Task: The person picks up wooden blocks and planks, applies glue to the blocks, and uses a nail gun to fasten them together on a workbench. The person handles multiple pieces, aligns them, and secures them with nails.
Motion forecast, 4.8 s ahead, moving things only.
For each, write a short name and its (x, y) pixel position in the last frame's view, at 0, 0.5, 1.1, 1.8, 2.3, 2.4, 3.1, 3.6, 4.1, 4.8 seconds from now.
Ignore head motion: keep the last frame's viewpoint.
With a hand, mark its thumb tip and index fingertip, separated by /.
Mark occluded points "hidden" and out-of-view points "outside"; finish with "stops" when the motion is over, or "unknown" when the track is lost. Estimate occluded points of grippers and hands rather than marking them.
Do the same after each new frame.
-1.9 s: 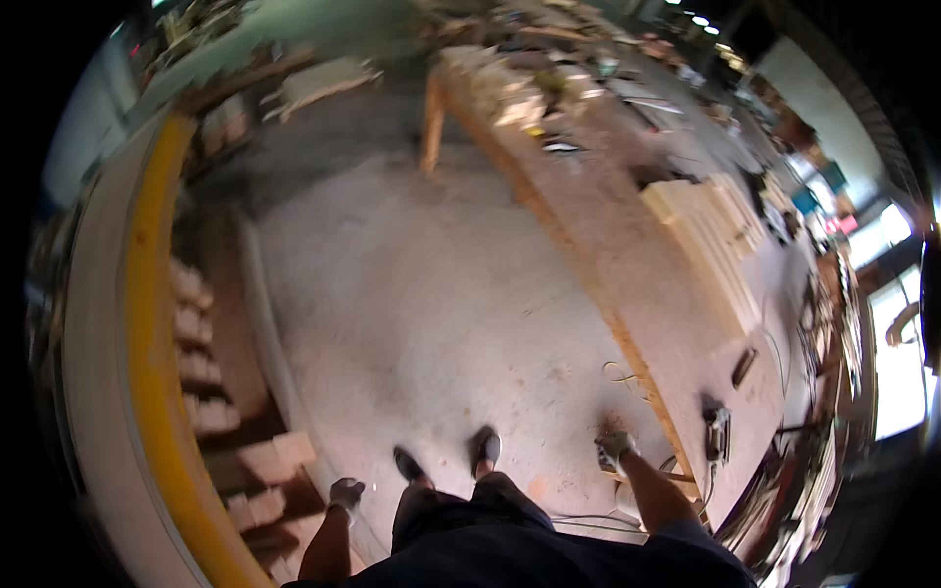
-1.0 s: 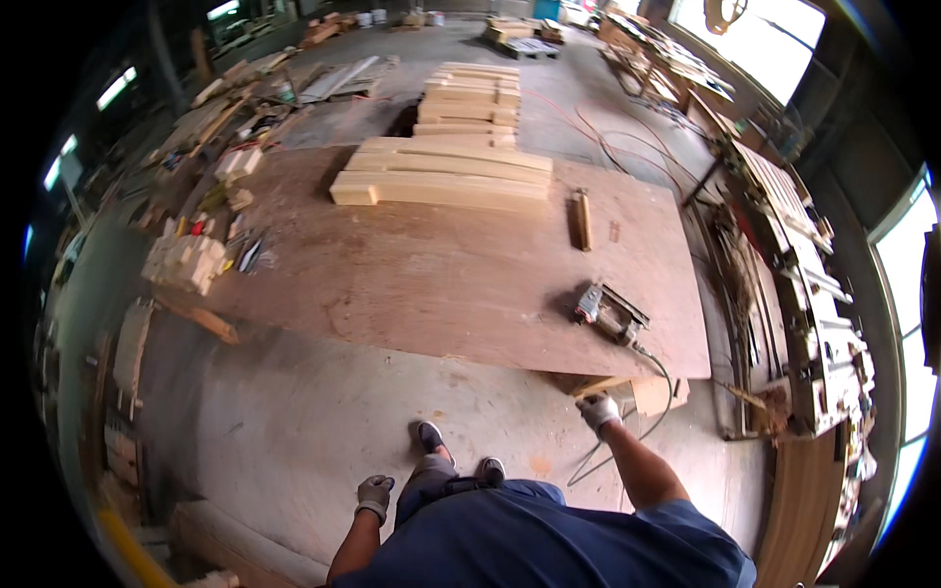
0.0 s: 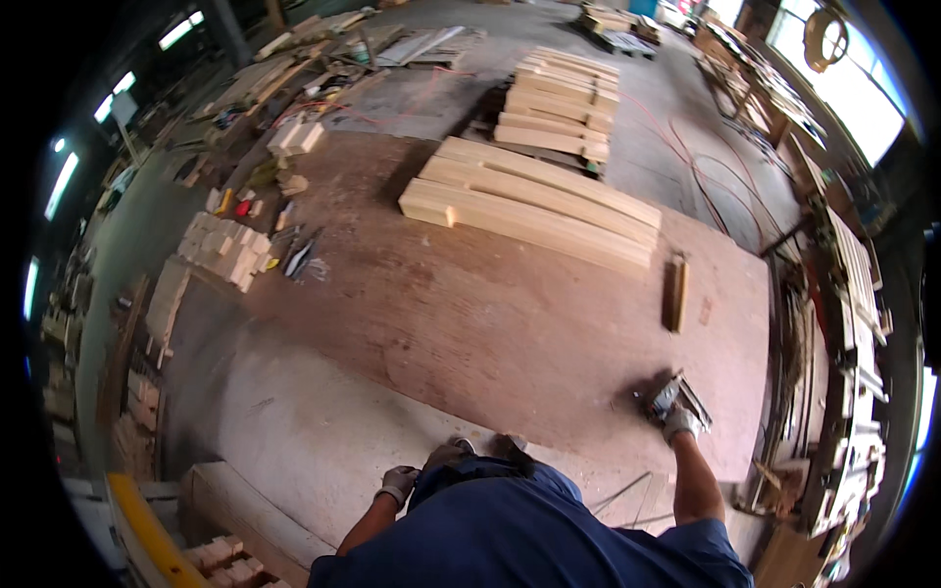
pneumatic nail gun: (676, 401) (618, 386) stops
left hand: (420, 472)/(418, 471) (375, 399)/(375, 403) (329, 284)/(328, 282) (282, 288)/(283, 283) (251, 177)/(251, 177) (253, 171)/(251, 170) (293, 158)/(268, 148) (296, 159)/(272, 139) (291, 161)/(273, 144) (285, 160)/(273, 138)
right hand: (655, 423)/(669, 409) (604, 404)/(608, 390) (496, 395)/(532, 376) (395, 322)/(416, 296) (347, 308)/(390, 276) (340, 304)/(387, 271) (338, 315)/(390, 287) (339, 319)/(391, 290) stops

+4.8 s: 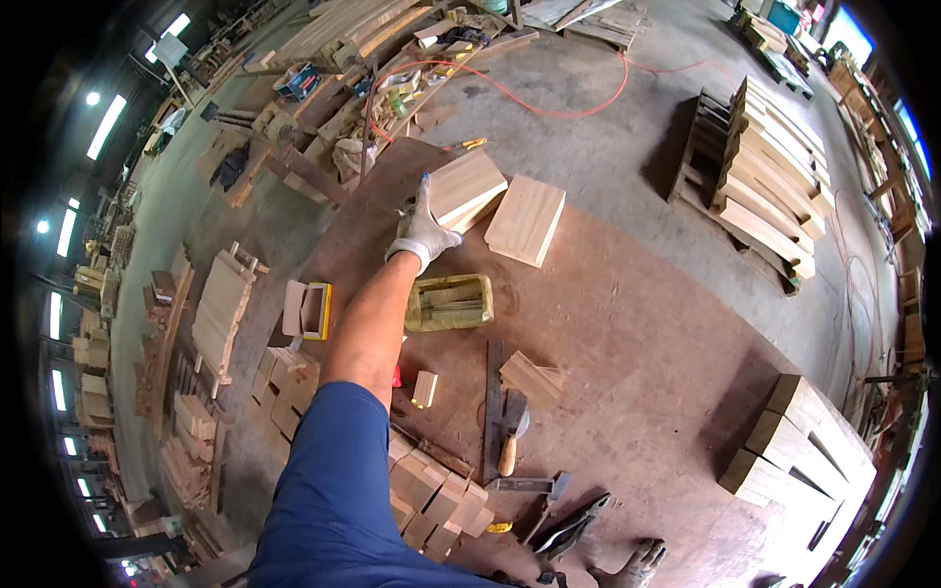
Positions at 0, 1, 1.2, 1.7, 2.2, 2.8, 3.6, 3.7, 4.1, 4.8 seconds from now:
rectangular wooden block: (465, 182) (538, 424) outside outside outside outside outside outside outside (802, 574)
rectangular wooden block: (472, 204) (546, 579) outside hidden outside hidden hidden hidden hidden hidden
rectangular wooden block: (478, 215) (555, 575) outside hidden outside hidden hidden hidden hidden hidden
left hand: (456, 235)/(422, 174) (494, 474)/(466, 390) outside/(567, 568) outside outside outside (758, 582)/(771, 570) outside/(770, 578) outside outside/(780, 571)
right hand: (587, 565)/(652, 538) (588, 556)/(648, 530) (633, 550)/(636, 529) outside outside outside outside outside outside (813, 572)/(810, 566)

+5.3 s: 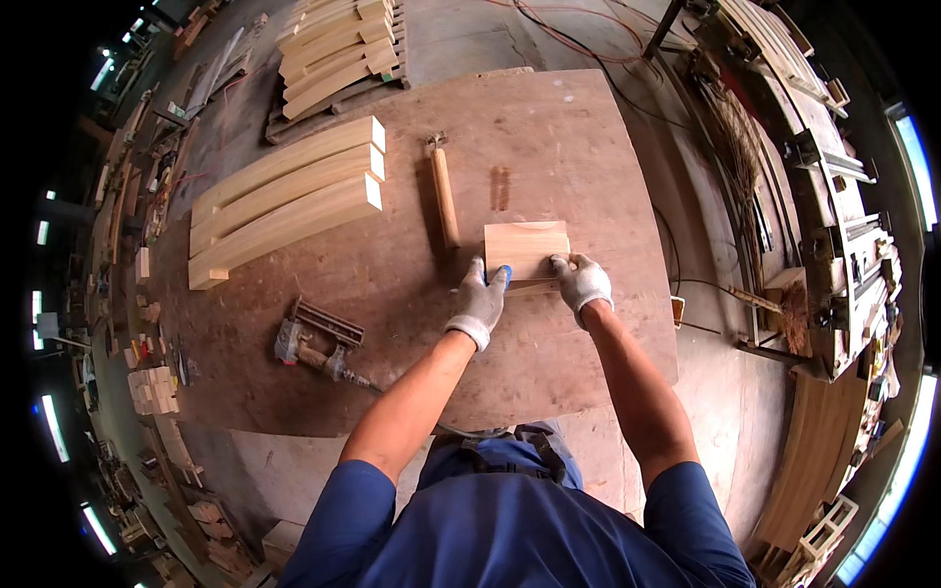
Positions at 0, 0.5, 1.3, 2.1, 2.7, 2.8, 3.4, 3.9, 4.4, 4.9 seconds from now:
rectangular wooden block: (526, 250) (522, 207) (527, 315) (531, 317) (525, 370) (530, 363) (528, 294) stops
rectangular wooden block: (529, 284) (529, 284) (521, 226) (611, 339) (611, 372) (613, 372) (617, 378) stops
rectangular wooden block: (529, 293) (529, 293) (529, 293) (529, 293) (529, 293) (529, 293) (529, 233) (528, 221) (530, 242) (526, 231)
left hand: (504, 268)/(479, 256) (492, 224)/(476, 204) (492, 232)/(483, 223) (509, 337)/(510, 281) (504, 394)/(514, 386) (507, 377)/(520, 366) (504, 258)/(506, 202) (495, 224)/(516, 221) (505, 274)/(510, 227) (526, 313)/(533, 258)
right hand: (553, 254)/(566, 262) (551, 225)/(548, 221) (552, 239)/(555, 230) (624, 372)/(628, 359) (617, 400)/(622, 391) (617, 400)/(623, 391) (616, 405)/(622, 396) stops

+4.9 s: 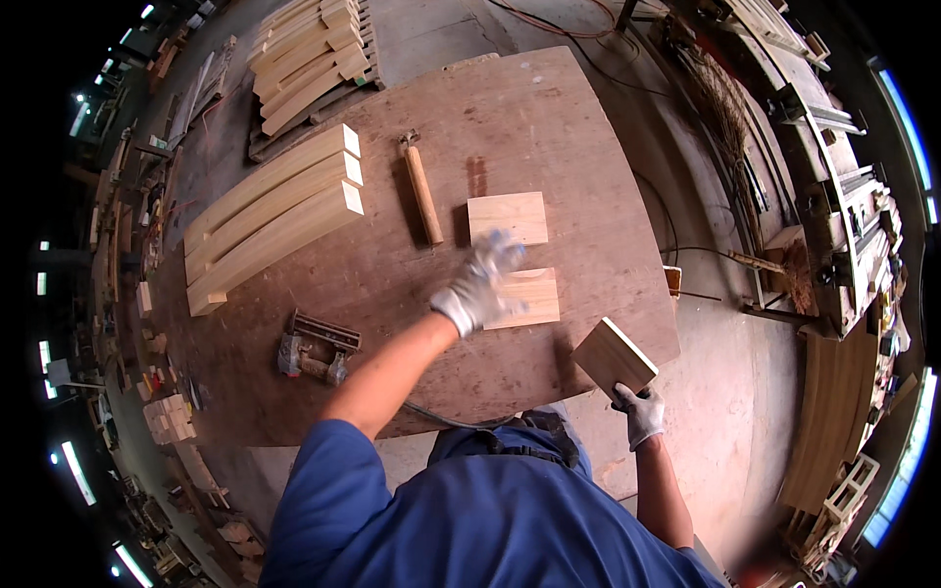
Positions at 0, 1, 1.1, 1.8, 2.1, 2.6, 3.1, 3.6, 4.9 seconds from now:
rectangular wooden block: (615, 359) (520, 342) (513, 335) (514, 324) (519, 325) (509, 326) stops
glue roller with hopper and handle: (672, 279) (672, 279) (672, 279) (672, 279) (672, 279) (672, 279) (672, 279) (654, 278) (569, 406)
left hand: (515, 301)/(516, 245) (481, 317)/(461, 288) (479, 334)/(459, 307) (487, 333)/(470, 304) (492, 330)/(473, 296) (484, 321)/(461, 290) (531, 298)/(503, 265) (533, 303)/(511, 266) (552, 413)/(569, 407)
right hand: (618, 384)/(621, 378) (543, 352)/(548, 348) (542, 347)/(555, 340) (543, 349)/(555, 315) (549, 350)/(560, 315) (562, 350)/(571, 325) (659, 340)/(661, 340) (628, 312)/(629, 316) (554, 432)/(563, 410)

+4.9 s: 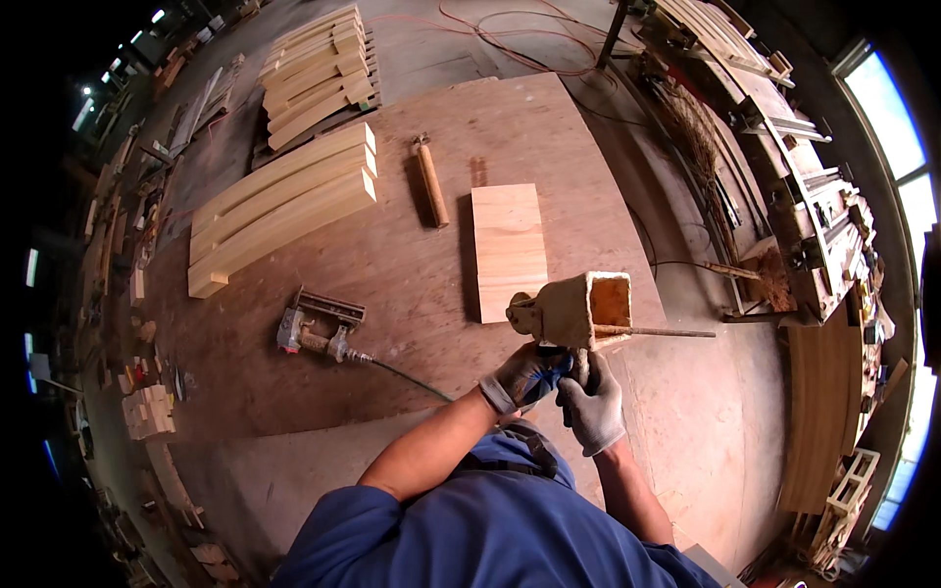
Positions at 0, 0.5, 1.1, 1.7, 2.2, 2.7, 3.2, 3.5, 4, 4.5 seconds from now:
glue roller with hopper and handle: (584, 310) (569, 305) (542, 266) (555, 252) (523, 242) (527, 220) (500, 273) (501, 142) (494, 305) (489, 154)
left hand: (562, 355)/(576, 352) (507, 350)/(490, 318) (500, 334)/(489, 296) (501, 334)/(487, 291) (501, 336)/(485, 303) (499, 333)/(483, 296) (492, 335)/(474, 297) (494, 333)/(477, 298) (481, 335)/(468, 297) (474, 327)/(465, 299)
right hand: (565, 376)/(571, 356) (574, 358)/(576, 373) (552, 321)/(559, 339) (569, 301)/(561, 326) (534, 293)/(533, 316) (544, 263)/(538, 294) (515, 318)/(519, 340) (505, 180)/(501, 206) (525, 361)/(523, 384) (493, 193)/(490, 221)

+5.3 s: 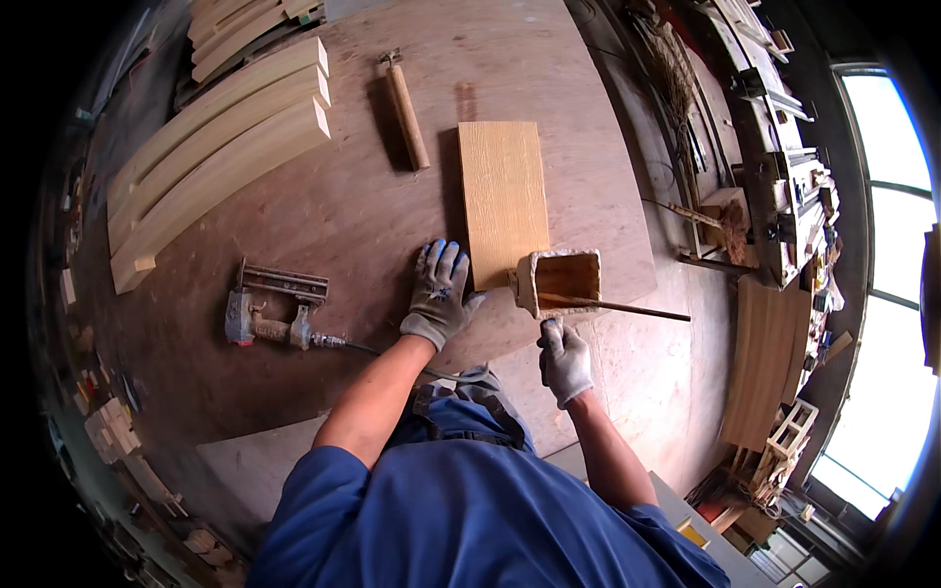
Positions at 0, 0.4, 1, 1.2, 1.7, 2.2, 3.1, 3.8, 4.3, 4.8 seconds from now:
glue roller with hopper and handle: (560, 282) (548, 124) (586, 283) (568, 269) (573, 82) (530, 257) (521, 265) (743, 202) (696, 279) (662, 267)
left hand: (479, 296)/(466, 256) (480, 296)/(465, 259) (480, 295)/(466, 256) (481, 296)/(466, 258) (482, 295)/(466, 258) (486, 298)/(467, 257) (473, 292)/(455, 257) (474, 289)/(456, 248) (455, 305)/(423, 274) (450, 305)/(418, 280)
right hand: (547, 320)/(542, 344) (535, 169)/(528, 197) (575, 320)/(565, 344) (558, 301)/(552, 324) (555, 132)/(540, 163) (521, 296)/(520, 315) (506, 301)/(502, 321) (709, 248)/(709, 259) (677, 305)/(685, 307) (649, 294)/(650, 303)

